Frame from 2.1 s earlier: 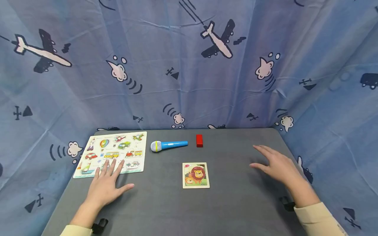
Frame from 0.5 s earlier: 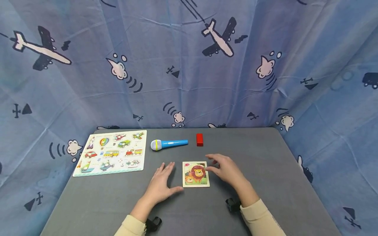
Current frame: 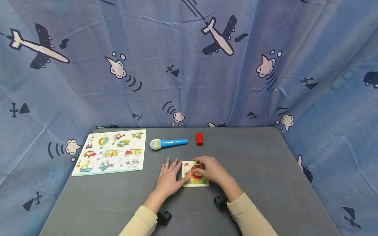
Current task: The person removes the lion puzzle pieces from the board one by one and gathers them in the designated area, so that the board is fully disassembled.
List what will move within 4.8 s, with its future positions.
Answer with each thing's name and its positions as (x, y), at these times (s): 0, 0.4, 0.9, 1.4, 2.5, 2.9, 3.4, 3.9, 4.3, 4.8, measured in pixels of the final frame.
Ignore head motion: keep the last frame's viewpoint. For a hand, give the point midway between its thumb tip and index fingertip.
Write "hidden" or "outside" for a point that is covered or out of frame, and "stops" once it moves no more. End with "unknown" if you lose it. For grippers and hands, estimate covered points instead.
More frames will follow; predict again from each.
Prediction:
jigsaw piece with red logo: (187, 166) (187, 166) (187, 165) (188, 165) (211, 156) (217, 156) stops
right hand: (199, 166) (194, 168) (192, 167) (193, 166) (216, 152) (223, 152) (222, 153) (222, 149) (216, 147) (205, 158)

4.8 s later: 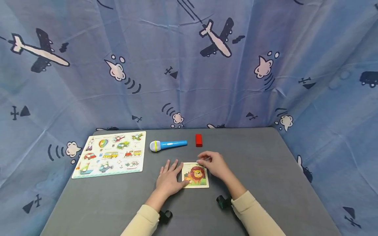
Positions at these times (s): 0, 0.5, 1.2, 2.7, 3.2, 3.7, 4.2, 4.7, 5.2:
jigsaw piece with mane top: (195, 168) (195, 168) (194, 167) (206, 156) (221, 156) (226, 155) stops
right hand: (204, 159) (196, 168) (196, 169) (214, 155) (229, 153) (234, 152) (233, 153) (229, 151) (220, 151)

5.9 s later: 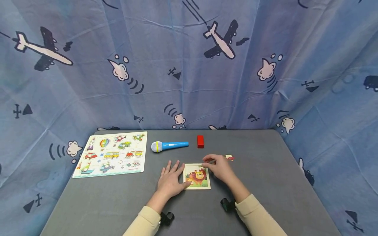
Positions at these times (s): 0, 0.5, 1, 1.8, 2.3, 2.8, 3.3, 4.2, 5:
jigsaw corner piece with dark foliage: (203, 169) (203, 169) (204, 168) (204, 168) (210, 163) (227, 157) (239, 157) (240, 157) hidden
right hand: (209, 162) (205, 170) (206, 171) (207, 170) (215, 160) (233, 154) (245, 152) (245, 152) (233, 152)

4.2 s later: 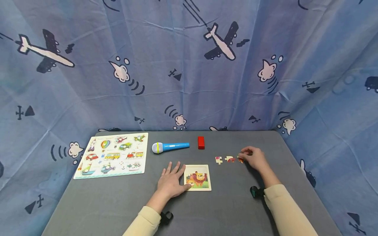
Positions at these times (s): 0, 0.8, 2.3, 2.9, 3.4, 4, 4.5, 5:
jigsaw piece with greenery and cub ear: (190, 178) (190, 178) (190, 178) (191, 175) (193, 172) (201, 171) (213, 169) (220, 169)
right hand: (246, 153) (234, 153) (195, 173) (195, 177) (196, 174) (206, 168) (219, 167) (228, 168)

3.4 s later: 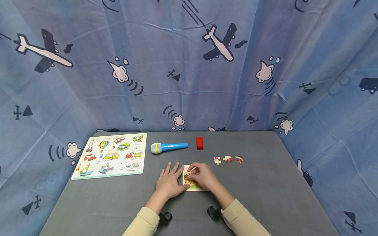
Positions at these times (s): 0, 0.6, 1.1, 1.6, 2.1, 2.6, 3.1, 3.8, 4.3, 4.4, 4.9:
jigsaw piece with greenery and cub ear: (191, 172) (200, 171) (212, 169) (218, 169) stops
right hand: (194, 174) (205, 168) (218, 167) (226, 168) (227, 167) (223, 162) (214, 163) (202, 172) stops

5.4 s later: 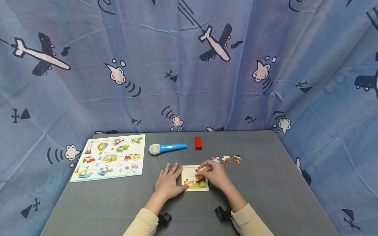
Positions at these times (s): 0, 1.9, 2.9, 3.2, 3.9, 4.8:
jigsaw piece with mane and cheek: (199, 174) (230, 170) stops
right hand: (205, 170) (234, 163) (209, 172) (207, 176) (208, 177) (212, 169)

